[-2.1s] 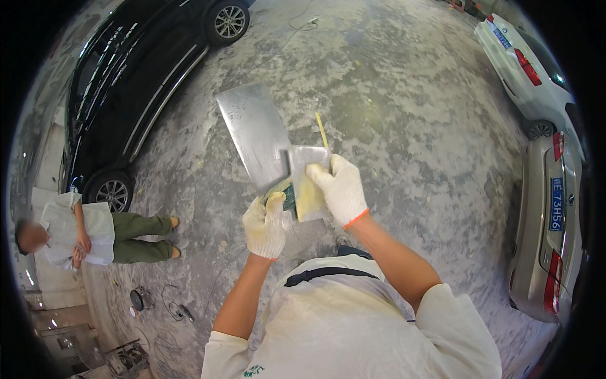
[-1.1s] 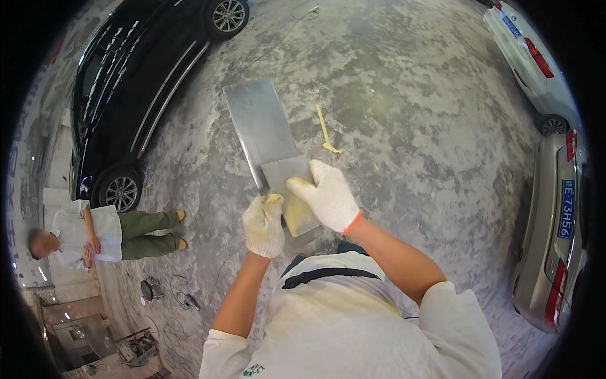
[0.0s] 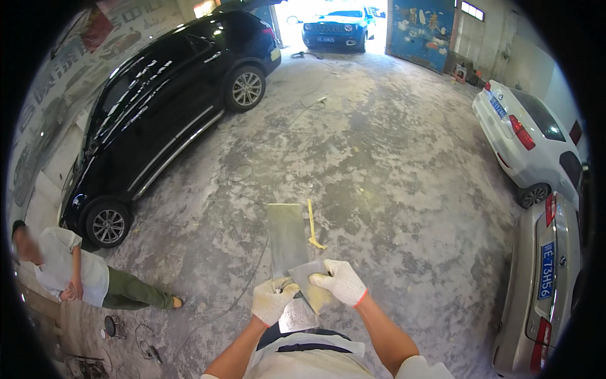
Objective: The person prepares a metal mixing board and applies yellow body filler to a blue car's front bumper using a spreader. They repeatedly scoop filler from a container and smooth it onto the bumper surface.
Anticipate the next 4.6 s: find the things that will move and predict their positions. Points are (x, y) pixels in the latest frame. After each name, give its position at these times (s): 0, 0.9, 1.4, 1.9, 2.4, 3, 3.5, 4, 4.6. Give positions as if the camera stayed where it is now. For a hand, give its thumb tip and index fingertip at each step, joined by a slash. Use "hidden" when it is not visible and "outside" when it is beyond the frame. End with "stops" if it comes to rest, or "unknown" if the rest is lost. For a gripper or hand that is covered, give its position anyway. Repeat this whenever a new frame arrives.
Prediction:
long metal mixing board: (290, 261) (339, 160) (313, 111) (250, 102) (228, 100) (270, 65) (302, 51) (342, 46) (367, 39)
yellow-stained metal scraper: (312, 285) (343, 175) (327, 110) (260, 97) (234, 98) (268, 63) (301, 48) (334, 42) (359, 35)
green plastic spreader: (302, 243) (329, 183) (280, 133) (250, 105) hidden hidden hidden hidden (362, 39)
left hand: (294, 285)/(293, 285) (329, 171)/(330, 175) (312, 117)/(314, 124) (258, 108)/(258, 114) (229, 107)/(232, 109) (266, 72)/(266, 75) (295, 55)/(296, 57) (331, 46)/(329, 49) (358, 38)/(357, 41)
right hand: (311, 276)/(311, 273) (341, 166)/(345, 174) (329, 102)/(331, 106) (257, 93)/(260, 96) (231, 94)/(234, 97) (268, 61)/(270, 63) (303, 46)/(303, 49) (337, 41)/(335, 43) (362, 34)/(361, 36)

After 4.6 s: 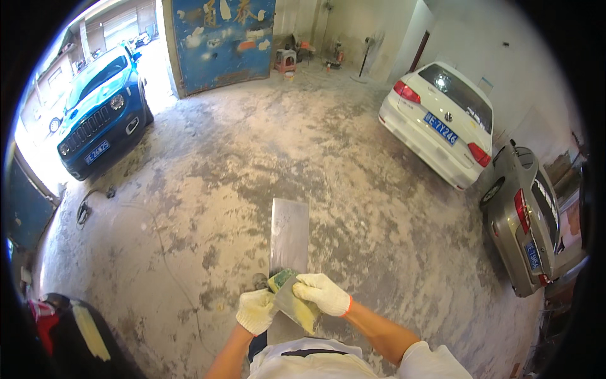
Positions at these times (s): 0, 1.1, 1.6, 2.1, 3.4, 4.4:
long metal mixing board: (289, 261) (175, 122) (141, 116) (108, 119) (42, 191) hidden
yellow-stained metal scraper: (296, 304) (192, 119) (149, 116) hidden hidden (17, 236)
green plastic spreader: (281, 280) (190, 110) (145, 110) hidden hidden hidden
left hand: (282, 299)/(276, 302) (171, 125)/(176, 127) (137, 119)/(143, 119) (104, 123)/(107, 127) (40, 195)/(43, 197) unknown
right hand: (292, 288)/(297, 298) (191, 113)/(191, 117) (146, 113)/(150, 114) (118, 123)/(120, 123) (46, 190)/(48, 189) unknown

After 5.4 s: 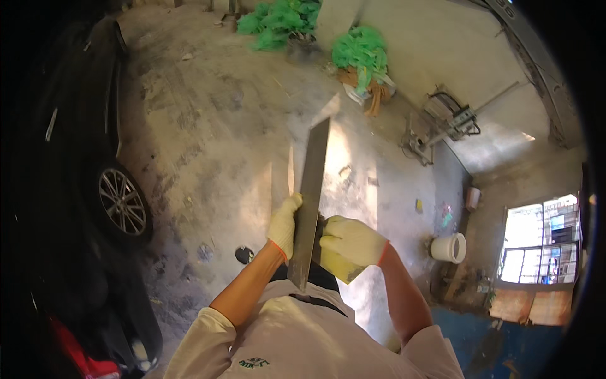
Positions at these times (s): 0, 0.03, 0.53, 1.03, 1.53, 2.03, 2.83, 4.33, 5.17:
long metal mixing board: (310, 202) (303, 184) (257, 43) (225, 1) outside (207, 9) (206, 27) (195, 102) (267, 313)
yellow-stained metal scraper: (339, 261) (337, 242) (287, 19) (254, 15) hidden hidden hidden hidden hidden
can of yellow body filler: hidden hidden (219, 25) (219, 25) (219, 25) (219, 25) (212, 23) (138, 103) (164, 313)
round pale lilac lid: hidden hidden (218, 23) (218, 23) (218, 23) (218, 23) (212, 22) (135, 110) (161, 313)
left hand: (300, 201)/(314, 210) (290, 181)/(303, 191) (241, 43)/(236, 59) (215, 3)/(216, 12) outside (201, 9)/(204, 13) (201, 28)/(206, 30) (202, 96)/(206, 96) (277, 318)/(273, 301)
right hand: (327, 249)/(323, 242) (332, 225)/(329, 220) (271, 34)/(276, 33) (250, 14)/(251, 16) outside (213, 9)/(215, 10) (212, 24)/(213, 19) (145, 105)/(125, 120) (172, 303)/(154, 316)

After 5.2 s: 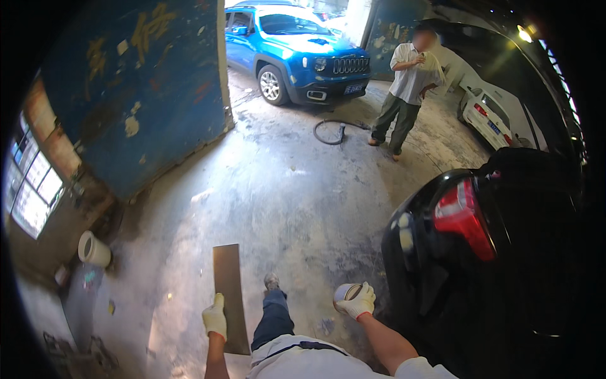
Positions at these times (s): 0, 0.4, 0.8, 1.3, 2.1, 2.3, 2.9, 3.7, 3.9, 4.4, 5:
long metal mixing board: (230, 298) (278, 160) (273, 114) (282, 105) (303, 128) (303, 130) (300, 130) (301, 122) (301, 116) (311, 138) (312, 141)
can of yellow body filler: (347, 298) (342, 215) (322, 152) (310, 120) (311, 140) stops
round pale lilac lid: (353, 294) (349, 213) (327, 150) (314, 123) (312, 144) (312, 144) (312, 165) (310, 146) stops
left hand: (219, 294)/(223, 309) (268, 150)/(262, 170) (268, 108)/(264, 119) (279, 101)/(277, 108) (303, 123)/(298, 128) (304, 124)/(298, 130) (300, 125)/(298, 130) (299, 118)/(296, 123) (299, 113)/(297, 118) (311, 134)/(312, 139) (313, 138)/(313, 141)
right hand: (340, 304)/(366, 283) (335, 220)/(363, 214) (317, 155)/(339, 155) (305, 126)/(324, 125) (309, 150)/(316, 143) (309, 150)/(315, 144) (307, 164)/(319, 167) (295, 135)/(295, 136) (305, 139)/(304, 140) (316, 145)/(317, 146) (314, 147)/(315, 150)

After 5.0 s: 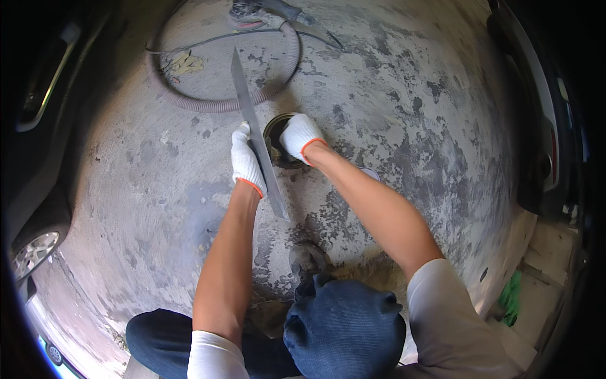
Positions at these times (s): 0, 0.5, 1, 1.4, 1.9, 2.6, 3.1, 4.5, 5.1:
long metal mixing board: (258, 135) (257, 130) (222, 155) (240, 162) (222, 181) (146, 186) (142, 188) (186, 195) (186, 190)
yellow-stained metal scraper: hidden (299, 144) (299, 145) (306, 146) (273, 125) (128, 129) (156, 75) hidden hidden
round pale lilac lid: (369, 176) (369, 176) (369, 176) (369, 176) (369, 176) (369, 176) (369, 176) (369, 176) (304, 136)
left hand: (242, 124)/(259, 130) (241, 122)/(256, 128) (200, 153)/(217, 172) (220, 162)/(223, 176) (188, 170)/(208, 184) (121, 197)/(159, 201) (109, 196)/(146, 179) (158, 202)/(177, 202) (159, 195)/(177, 205)
right hand: (280, 133)/(284, 131) (300, 135)/(298, 128) (304, 142)/(298, 132) (314, 142)/(306, 132) (304, 148)/(293, 128) (184, 145)/(142, 149) (176, 80)/(177, 41) (279, 187)/(287, 172) (299, 150)/(325, 104)

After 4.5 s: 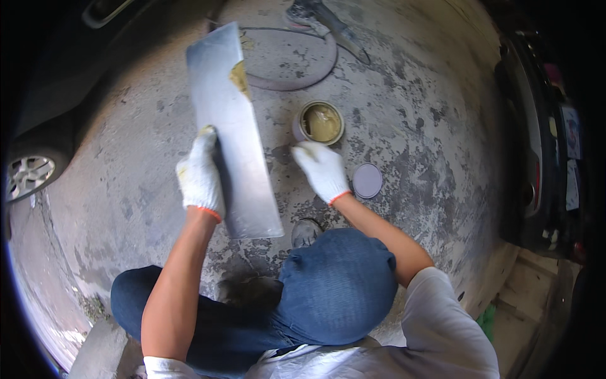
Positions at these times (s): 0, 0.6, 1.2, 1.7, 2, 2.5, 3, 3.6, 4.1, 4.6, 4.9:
long metal mixing board: (234, 133) (231, 131) (222, 134) (220, 130) (194, 120) (132, 105) (29, 220) hidden hidden hidden hidden
yellow-stained metal scraper: hidden hidden hidden hidden hidden (151, 88) (28, 200) hidden hidden hidden hidden
green plastic spreader: hidden hidden hidden hidden hidden (163, 144) (49, 161) (51, 152) hidden hidden hidden
can of yellow body filler: (319, 124) (319, 124) (319, 124) (319, 124) (347, 185) hidden hidden hidden hidden hidden hidden
round pale lilac lid: (366, 181) (335, 119) (313, 116) (311, 111) (350, 179) hidden hidden hidden hidden hidden hidden
left hand: (208, 129)/(219, 140) (207, 125)/(215, 145) (199, 127)/(208, 148) (196, 128)/(206, 149) (169, 121)/(186, 129) (114, 127)/(137, 116) (31, 221)/(37, 220) unknown
right hand: (301, 160)/(309, 151) (322, 135)/(350, 103) (294, 135)/(320, 93) (297, 131)/(320, 94) (335, 180)/(361, 151) (165, 146)/(174, 118) (42, 163)/(50, 145) (45, 158)/(49, 151) unknown

